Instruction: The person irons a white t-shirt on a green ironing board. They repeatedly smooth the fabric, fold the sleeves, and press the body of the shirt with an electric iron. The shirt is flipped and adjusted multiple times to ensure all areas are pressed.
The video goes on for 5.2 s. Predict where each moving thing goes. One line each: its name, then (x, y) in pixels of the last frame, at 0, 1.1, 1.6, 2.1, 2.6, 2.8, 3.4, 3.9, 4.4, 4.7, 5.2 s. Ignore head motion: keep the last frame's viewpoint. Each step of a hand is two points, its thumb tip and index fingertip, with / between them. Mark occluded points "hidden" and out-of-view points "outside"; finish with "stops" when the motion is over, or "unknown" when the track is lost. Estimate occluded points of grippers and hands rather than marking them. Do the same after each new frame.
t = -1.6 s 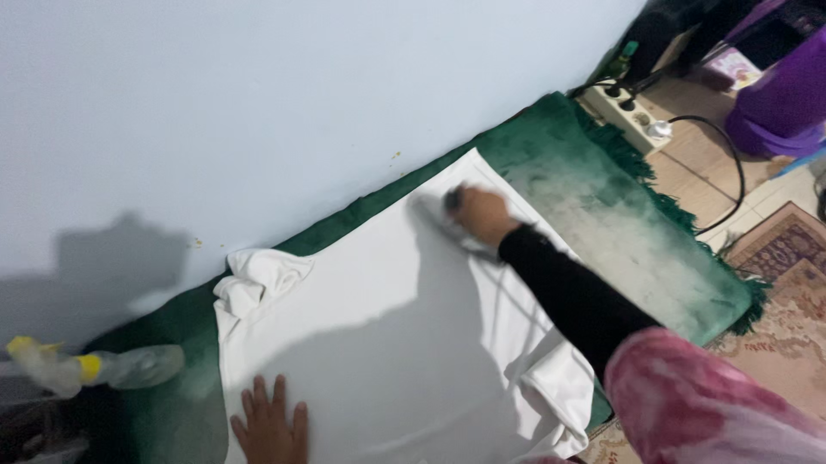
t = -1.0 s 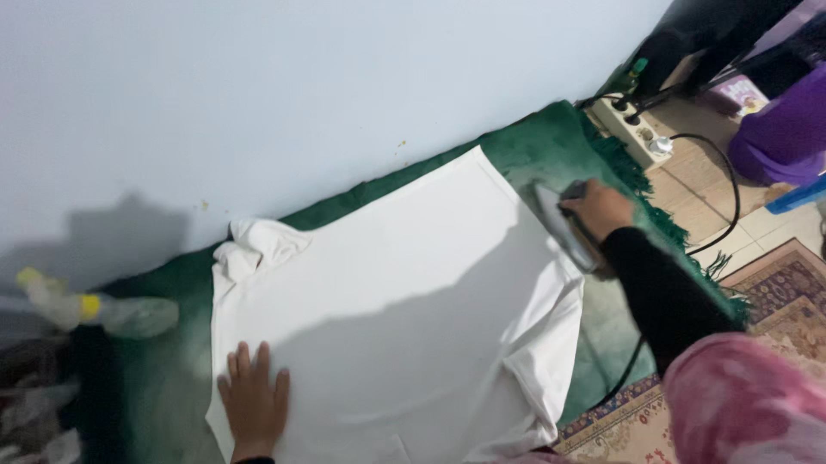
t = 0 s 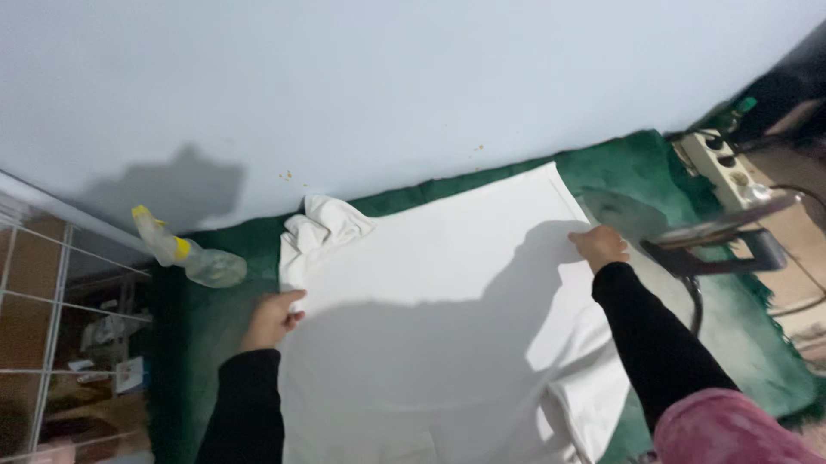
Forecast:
white t-shirt: (439, 329) (418, 196) (422, 166) (423, 253) (426, 263) (422, 271) (432, 284) (435, 292) (436, 292) (437, 290) (430, 299)
left hand: (303, 293)/(297, 302) (189, 128)/(191, 119) (244, 247)/(217, 207) (320, 356)/(317, 352) (311, 375)/(309, 364) (311, 419)/(311, 402) outside/(313, 453) outside (293, 399)/(279, 420) (281, 386)/(277, 394) (242, 361)/(224, 359)
right hand: (569, 241)/(594, 237) (689, 39)/(678, 44) (668, 121)/(656, 103) (590, 271)/(593, 276) (608, 275)/(601, 275) (631, 307)/(618, 299) (659, 343)/(646, 335) (632, 354)/(639, 351) (626, 336)/(630, 343) (628, 333)/(629, 337) (620, 343)/(627, 347)

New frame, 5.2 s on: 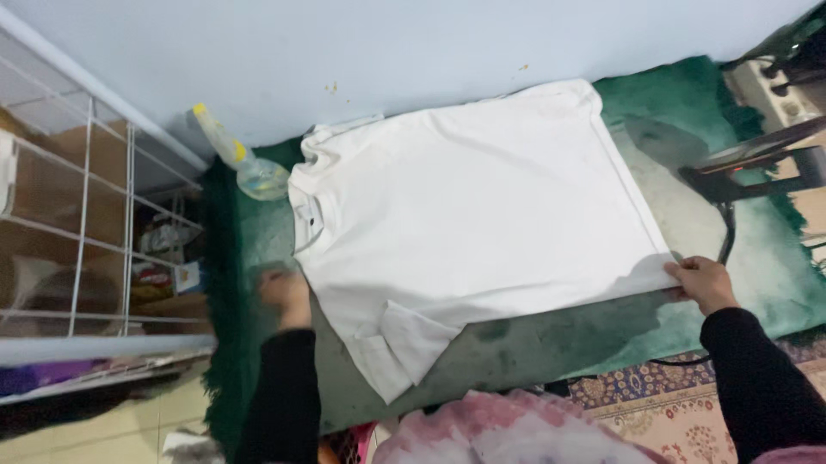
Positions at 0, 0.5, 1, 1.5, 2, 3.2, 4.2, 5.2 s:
gray electric iron: (761, 166) (761, 166) (761, 166) (769, 159) (611, 242) (531, 272) (352, 286) (318, 246)
left hand: (295, 266)/(278, 263) (417, 378)/(425, 365) (471, 363)/(469, 332) (467, 325)/(458, 302) (403, 262)/(386, 234) (376, 266)/(357, 243) (301, 245)/(299, 247) (358, 324)/(357, 339)
right hand: (664, 260)/(669, 265) (684, 261)/(688, 260) (546, 290)/(527, 266) (752, 169)/(797, 177) (578, 257)/(580, 246) (507, 295)/(521, 279) (327, 259)/(355, 257) (302, 257)/(309, 231)

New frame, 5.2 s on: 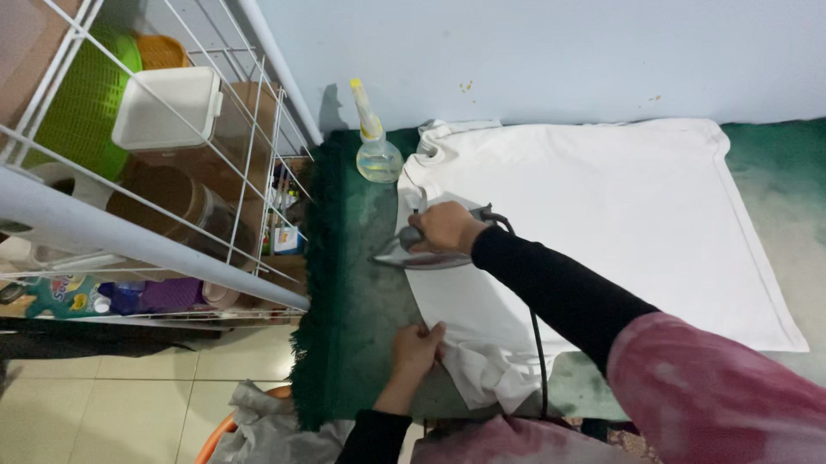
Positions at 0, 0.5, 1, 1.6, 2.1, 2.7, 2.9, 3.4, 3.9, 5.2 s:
gray electric iron: (436, 245) (437, 253) (467, 309) (464, 307) (468, 299) (479, 255) (429, 282) (435, 274) (459, 309) (464, 240)
left hand: (441, 330)/(436, 345) (443, 346)/(441, 357) (384, 298)/(380, 309) (407, 236)/(399, 234) (399, 243)/(391, 239) (397, 245)/(390, 241) (390, 230)/(383, 230) (376, 227)/(373, 229) (374, 231)/(371, 233) (419, 280)/(410, 247)
right hand: (413, 253)/(421, 229) (412, 261)/(425, 243) (448, 330)/(458, 310) (443, 328)/(453, 304) (449, 323)/(456, 300) (461, 217)/(473, 237) (410, 251)/(423, 264) (413, 258)/(427, 256) (453, 320)/(453, 306) (446, 214)/(467, 208)

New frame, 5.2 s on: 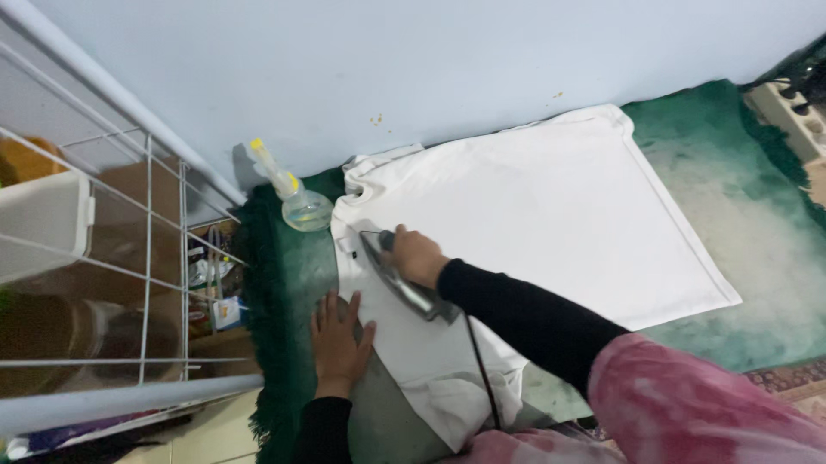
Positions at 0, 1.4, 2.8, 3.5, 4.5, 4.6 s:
gray electric iron: (407, 273) (514, 315) (648, 275) (558, 337) (713, 276) (710, 275)
left hand: (371, 324)/(355, 292) (367, 327)/(342, 295) (413, 328)/(400, 296) stops
right hand: (381, 253)/(403, 241) (493, 329)/(487, 298) (637, 252)/(658, 240) (532, 347)/(546, 327) (707, 248)/(734, 248) (700, 251)/(720, 248)

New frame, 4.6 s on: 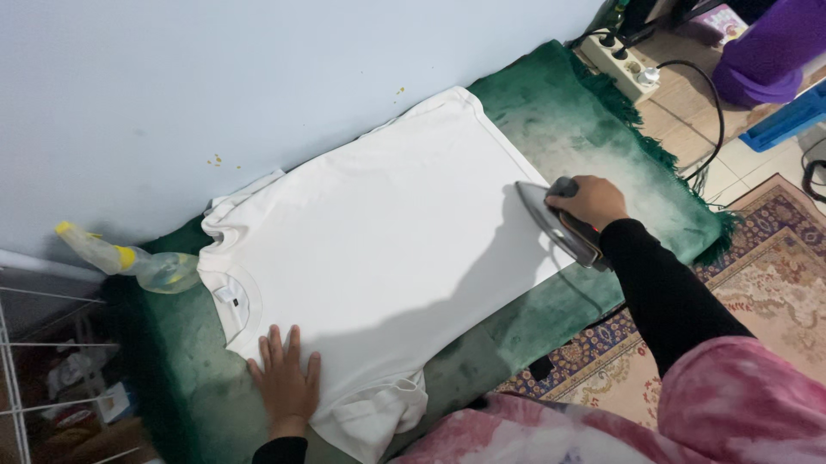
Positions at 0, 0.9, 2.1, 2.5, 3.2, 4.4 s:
gray electric iron: (563, 223) (524, 251) (544, 255) (542, 245) (504, 171) (475, 235)
right hand: (548, 204)/(566, 196) (502, 251)/(507, 238) (530, 270)/(531, 249) (539, 269)/(543, 247) (488, 178)/(495, 153) (462, 252)/(471, 234)

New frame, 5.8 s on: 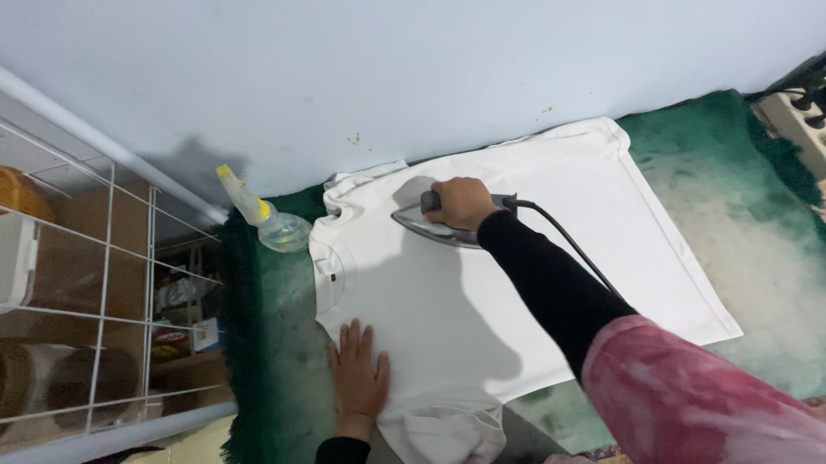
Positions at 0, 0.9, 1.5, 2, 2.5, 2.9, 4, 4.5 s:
gray electric iron: (449, 218) (595, 303) (710, 296) (551, 283) (660, 214) (624, 282) (807, 271) (807, 271)
left hand: (382, 353)/(365, 327) (386, 347)/(367, 317) (384, 347)/(368, 317) (387, 347)/(371, 317) (388, 346)/(372, 318) (387, 347)/(371, 318) (369, 350)/(334, 357) (384, 373)/(380, 390)
right hand: (426, 221)/(440, 201) (586, 277)/(605, 285) (699, 261)/(730, 278) (526, 288)/(529, 266) (643, 183)/(673, 176) (601, 280)/(601, 274) (729, 239)/(738, 233) (684, 297)/(692, 297)

